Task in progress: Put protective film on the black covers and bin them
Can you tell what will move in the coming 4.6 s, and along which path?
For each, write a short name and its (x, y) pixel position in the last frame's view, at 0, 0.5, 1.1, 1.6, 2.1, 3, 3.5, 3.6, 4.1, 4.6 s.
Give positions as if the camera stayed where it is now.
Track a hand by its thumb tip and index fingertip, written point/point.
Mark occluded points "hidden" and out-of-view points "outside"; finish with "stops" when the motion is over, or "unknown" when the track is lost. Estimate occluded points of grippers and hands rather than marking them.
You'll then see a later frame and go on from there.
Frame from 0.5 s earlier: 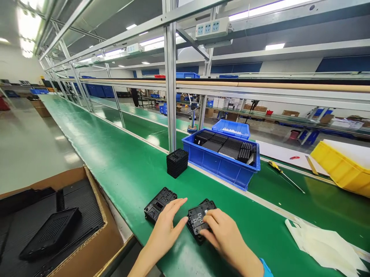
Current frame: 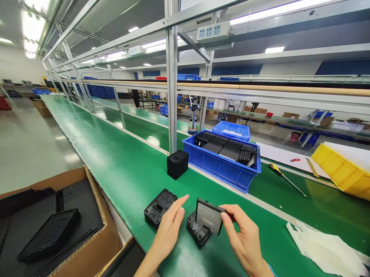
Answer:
black plastic cover: (209, 217) (209, 252) (204, 249) (165, 193) (166, 200) (159, 205) stops
black plastic cover: (198, 229) (198, 229) (198, 229) (198, 229) (198, 229) (204, 219) (203, 236) (203, 245) (209, 258) (206, 259)
white film sheet: (209, 219) (209, 256) (204, 253) (285, 232) (296, 238) (324, 251) stops
white film sheet: hidden hidden hidden hidden hidden hidden (203, 236) (203, 245) (209, 261) (205, 261)
left hand: (184, 208)/(190, 197) (202, 228)/(217, 234) (198, 220)/(213, 230) (169, 194)/(162, 179) (173, 203)/(165, 186) (189, 226)/(193, 211) (189, 211)/(201, 204) (194, 215)/(207, 209) (202, 231)/(213, 229) (202, 226)/(214, 232)
right hand: (222, 216)/(216, 210) (217, 225)/(211, 223) (213, 237)/(209, 223) (280, 227)/(278, 226) unknown

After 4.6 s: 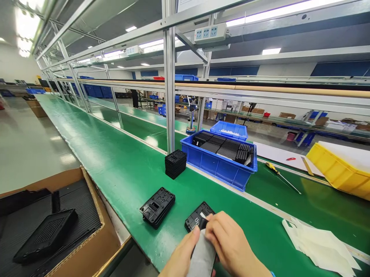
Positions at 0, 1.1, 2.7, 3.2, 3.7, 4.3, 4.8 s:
black plastic cover: (202, 254) (163, 198) (156, 202) hidden hidden hidden hidden
black plastic cover: (198, 217) (198, 217) (204, 248) (156, 199) (149, 194) (160, 198) (155, 198)
black plastic cover: hidden hidden (198, 220) (198, 220) (198, 220) (202, 218) (202, 235)
white film sheet: (202, 256) hidden (315, 245) hidden hidden hidden hidden
white film sheet: hidden hidden (204, 251) (264, 246) (314, 242) stops
left hand: (200, 223)/(211, 230) (169, 198)/(159, 181) (202, 227)/(212, 224) (153, 189)/(155, 180) (146, 186)/(152, 179) (165, 196)/(158, 183) (193, 216)/(208, 210)

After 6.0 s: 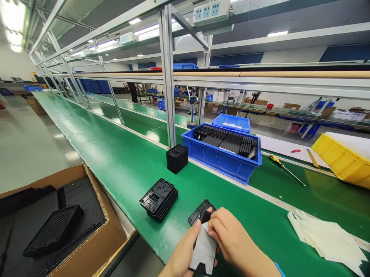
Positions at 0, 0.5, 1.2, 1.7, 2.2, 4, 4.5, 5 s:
black plastic cover: (203, 245) (174, 203) (155, 195) (155, 195) (155, 195) hidden hidden hidden
black plastic cover: (200, 213) (200, 213) (204, 218) (215, 234) (212, 234) (156, 193) hidden hidden
stack of black covers: (160, 202) (160, 202) (160, 202) (160, 202) (160, 202) (155, 200) (181, 212) (182, 213)
white film sheet: (203, 249) (219, 249) (325, 237) (325, 237) (325, 237) hidden hidden hidden
left hand: (201, 219)/(215, 228) (165, 190)/(169, 180) (200, 210)/(194, 189) (210, 217)/(221, 209) (207, 213)/(221, 216) unknown
right hand: (213, 226)/(212, 234) (246, 238)/(239, 234) (222, 214)/(214, 212) (230, 218)/(226, 217) (225, 237)/(222, 222) (160, 185)/(164, 192) (192, 233)/(195, 190) (188, 236)/(195, 192)

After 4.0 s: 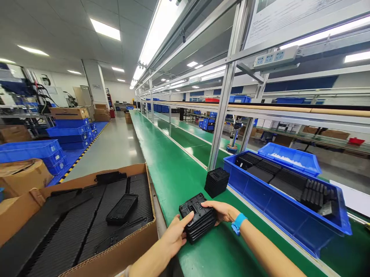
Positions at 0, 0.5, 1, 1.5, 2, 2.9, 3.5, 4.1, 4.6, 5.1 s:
stack of black covers: (198, 218) (221, 246) (221, 247) (220, 182) (221, 166) (220, 166) (219, 168) stops
stack of black covers: (216, 182) (216, 182) (216, 182) (216, 182) (216, 182) (216, 182) (219, 185) (216, 192) (220, 192) (217, 189)
right hand: (201, 203)/(202, 213) outside/(235, 225) outside/(236, 228) (223, 181)/(223, 182) (223, 157)/(222, 162) (239, 167)/(227, 176) (231, 176)/(220, 182) (231, 193)/(227, 196) (233, 186)/(220, 187) (219, 192)/(220, 193)

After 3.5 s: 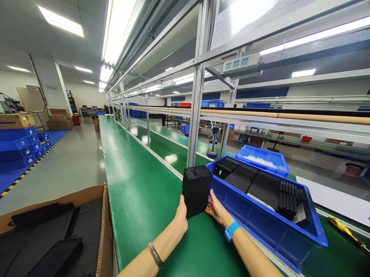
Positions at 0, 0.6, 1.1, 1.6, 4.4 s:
stack of black covers: (196, 203) (194, 211) (197, 212) (194, 209) hidden
right hand: (210, 189)/(198, 197) (210, 211)/(207, 213) (211, 203)/(198, 204) (196, 214)/(199, 210) unknown

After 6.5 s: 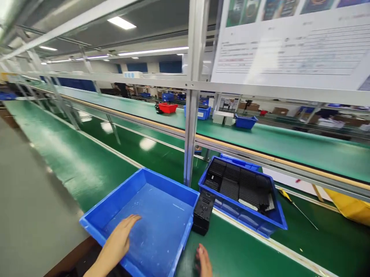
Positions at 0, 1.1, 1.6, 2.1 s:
left hand: (129, 237)/(142, 219) (195, 206)/(205, 214) (200, 205)/(207, 210) (204, 209)/(210, 211)

